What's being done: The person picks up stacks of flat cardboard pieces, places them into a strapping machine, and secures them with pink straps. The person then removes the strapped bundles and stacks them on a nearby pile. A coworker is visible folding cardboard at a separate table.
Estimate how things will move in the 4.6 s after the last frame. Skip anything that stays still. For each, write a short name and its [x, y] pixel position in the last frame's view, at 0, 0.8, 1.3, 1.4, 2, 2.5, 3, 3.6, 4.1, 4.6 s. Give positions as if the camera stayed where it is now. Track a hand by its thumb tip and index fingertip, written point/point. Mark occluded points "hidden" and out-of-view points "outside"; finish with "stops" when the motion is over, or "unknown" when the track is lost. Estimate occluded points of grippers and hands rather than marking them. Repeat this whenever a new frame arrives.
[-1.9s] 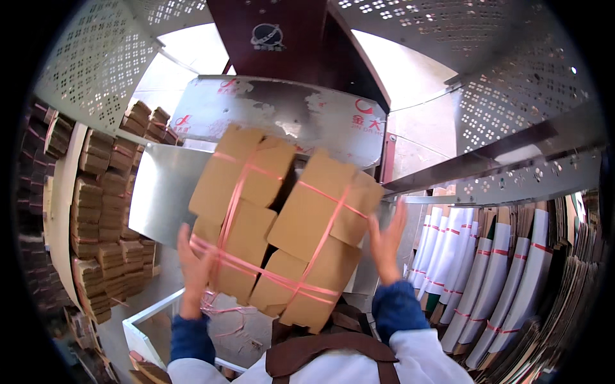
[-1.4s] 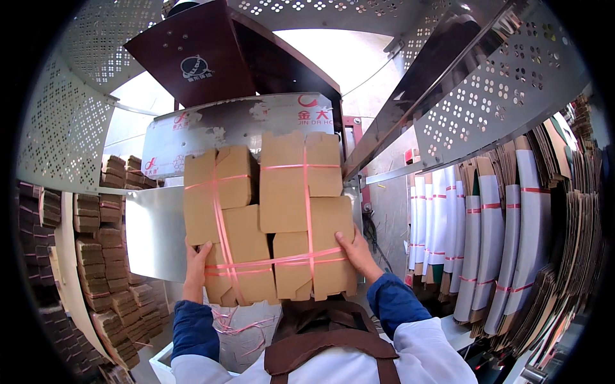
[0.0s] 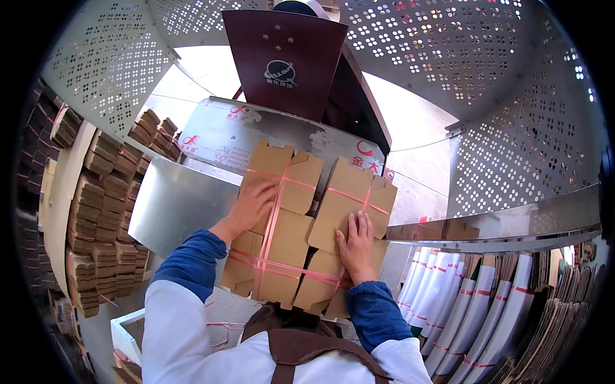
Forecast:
cardboard bundle with pink straps: [307, 228] [301, 223] [306, 222] [307, 220] [307, 207] [304, 219] [308, 230] [234, 247] [107, 255] [51, 214]
left hand: [271, 202]/[272, 183] [283, 212]/[284, 191] [285, 212]/[286, 191] [284, 212]/[285, 192] [285, 214]/[288, 193] [287, 211]/[289, 189] [240, 206]/[254, 213] [188, 244]/[206, 242] [116, 270]/[127, 261] [67, 286]/[71, 272]
right hand: [340, 233]/[353, 215] [340, 235]/[351, 218] [340, 233]/[351, 217] [339, 235]/[350, 218] [341, 237]/[352, 220] [342, 234]/[353, 218] [389, 263]/[377, 259] unknown

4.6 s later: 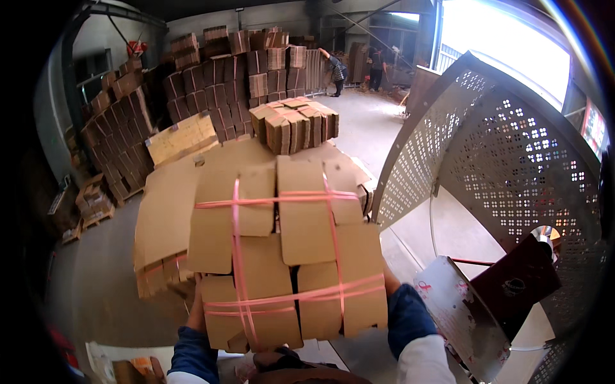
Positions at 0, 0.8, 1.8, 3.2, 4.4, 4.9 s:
cardboard bundle with pink straps: [286, 250] [291, 132] [334, 160] [340, 116] hidden hidden
unstrapped stack of flat cardboard pieces: [133, 373] [133, 373] [133, 373] [133, 373] [133, 373] outside
left hand: [178, 287]/[197, 280] [244, 182]/[265, 180] [296, 196]/[311, 193] [286, 202]/[285, 203] [197, 374]/[194, 371] outside

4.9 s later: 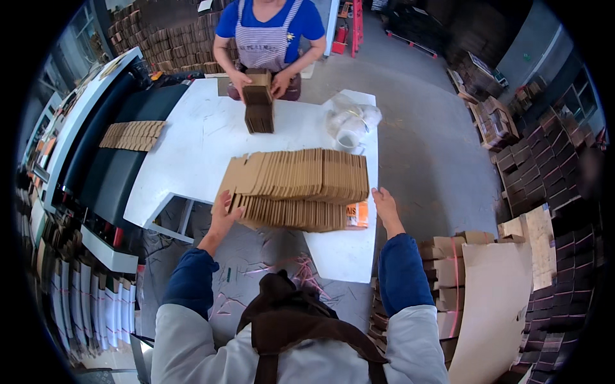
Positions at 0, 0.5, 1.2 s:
unstrapped stack of flat cardboard pieces: [293, 189] [194, 93] [225, 104]
left hand: [239, 210]/[226, 193] [236, 216]/[236, 182] [250, 209]/[242, 168]
right hand: [370, 190]/[375, 189] [321, 191]/[327, 187] [327, 199]/[330, 194]

